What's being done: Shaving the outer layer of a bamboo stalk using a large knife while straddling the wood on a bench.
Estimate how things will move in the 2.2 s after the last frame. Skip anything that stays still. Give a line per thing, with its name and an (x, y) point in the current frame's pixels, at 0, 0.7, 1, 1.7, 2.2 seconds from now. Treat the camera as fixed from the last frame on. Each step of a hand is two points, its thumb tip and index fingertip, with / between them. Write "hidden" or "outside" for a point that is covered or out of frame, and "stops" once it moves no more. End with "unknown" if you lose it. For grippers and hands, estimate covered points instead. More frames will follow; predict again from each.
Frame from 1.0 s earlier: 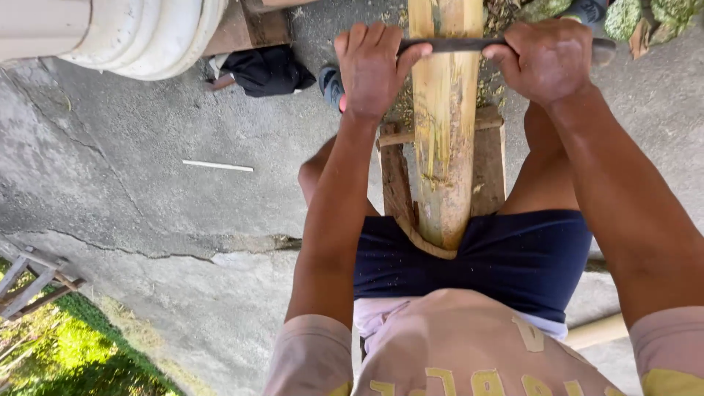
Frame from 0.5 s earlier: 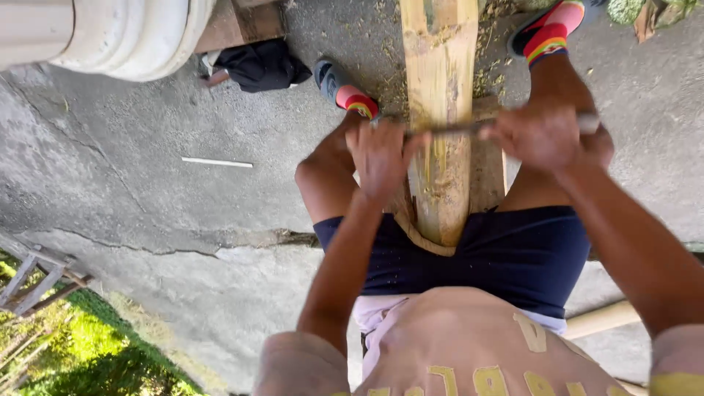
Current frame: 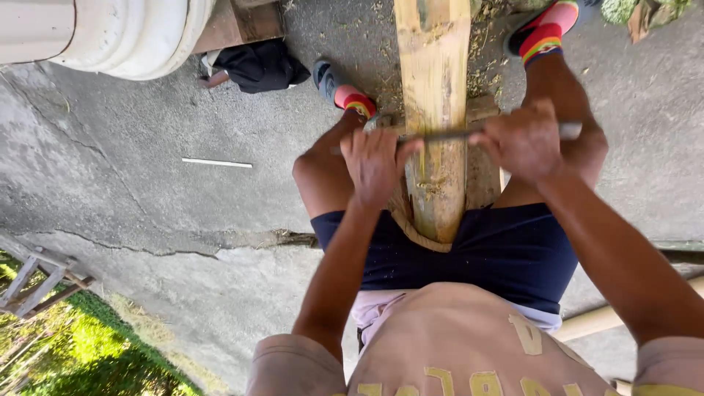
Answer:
large knife with dark handle: (449, 135) (449, 133) (452, 89) (453, 97) (449, 164)
left hand: (421, 144)/(394, 144) (422, 140)/(398, 137) (428, 94)/(397, 98) (432, 97)/(402, 103) (430, 166)/(402, 173)
right hand: (467, 142)/(497, 144) (470, 137)/(491, 138) (472, 90)/(499, 95) (477, 102)/(502, 111) (471, 162)/(485, 163)

